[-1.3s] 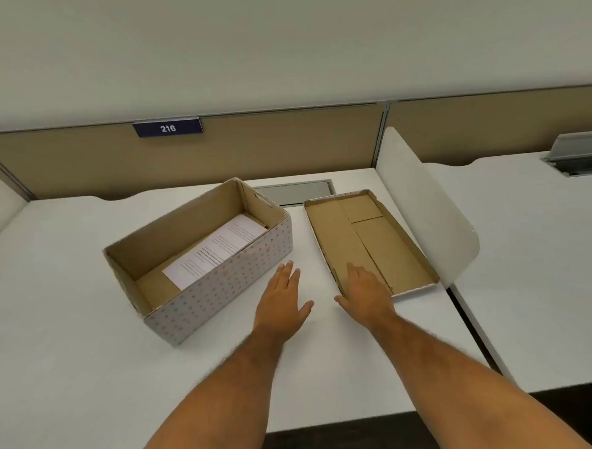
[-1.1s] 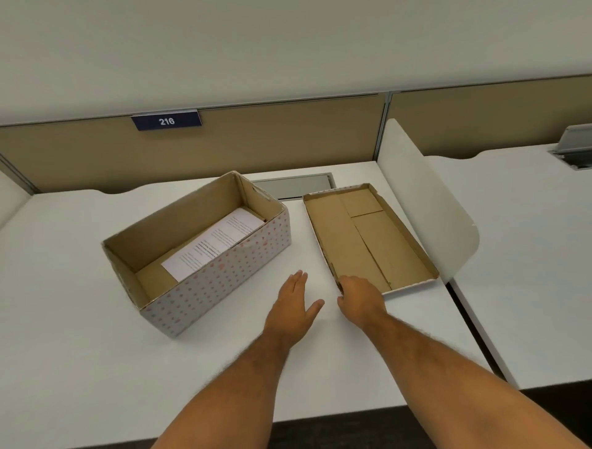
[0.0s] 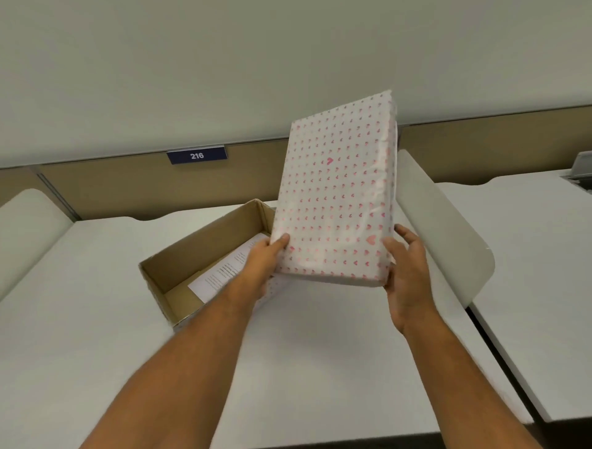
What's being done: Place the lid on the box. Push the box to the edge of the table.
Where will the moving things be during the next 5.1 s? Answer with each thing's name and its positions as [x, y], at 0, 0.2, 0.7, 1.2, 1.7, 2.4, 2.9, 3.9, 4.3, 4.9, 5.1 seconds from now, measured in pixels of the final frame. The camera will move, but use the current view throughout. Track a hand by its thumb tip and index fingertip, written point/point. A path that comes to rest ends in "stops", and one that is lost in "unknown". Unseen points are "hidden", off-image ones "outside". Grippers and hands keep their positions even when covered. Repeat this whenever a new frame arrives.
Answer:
heart-patterned box lid: [337, 190] [289, 210] [216, 248] [208, 252] [211, 256] [221, 259] [217, 257] [110, 251] [41, 243] [15, 241] [1, 237]
heart-patterned cardboard box: [217, 268] [217, 268] [217, 268] [217, 268] [217, 268] [217, 268] [222, 276] [117, 269] [54, 261] [33, 260] [24, 256]
left hand: [283, 235]/[279, 241] [226, 229]/[221, 233] [170, 241]/[169, 239] [168, 250]/[166, 252] [170, 255]/[178, 241] [200, 246]/[201, 228] [194, 248]/[191, 228] [76, 254]/[78, 250] [11, 248]/[10, 248] outside outside
right hand: [373, 242]/[380, 229] [296, 259]/[314, 254] [199, 289]/[218, 294] [193, 292]/[215, 294] [208, 286]/[227, 295] [230, 271]/[262, 250] [231, 274]/[254, 261] [125, 256]/[150, 240] [59, 246]/[85, 230] [28, 254]/[62, 233] [13, 274]/[52, 245]

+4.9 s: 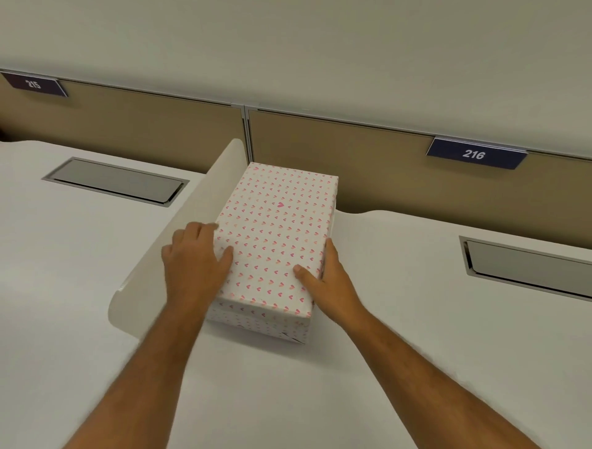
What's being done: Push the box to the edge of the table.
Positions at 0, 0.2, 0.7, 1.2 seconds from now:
heart-patterned box lid: [273, 236] [271, 232] [260, 211] [262, 196]
heart-patterned cardboard box: [272, 258] [271, 255] [260, 234] [262, 220]
left hand: [232, 248]/[213, 228] [244, 285]/[228, 268] [236, 261]/[215, 237] [241, 239]/[222, 217]
right hand: [292, 264]/[317, 235] [284, 296]/[315, 255] [268, 264]/[300, 230] [269, 244]/[303, 213]

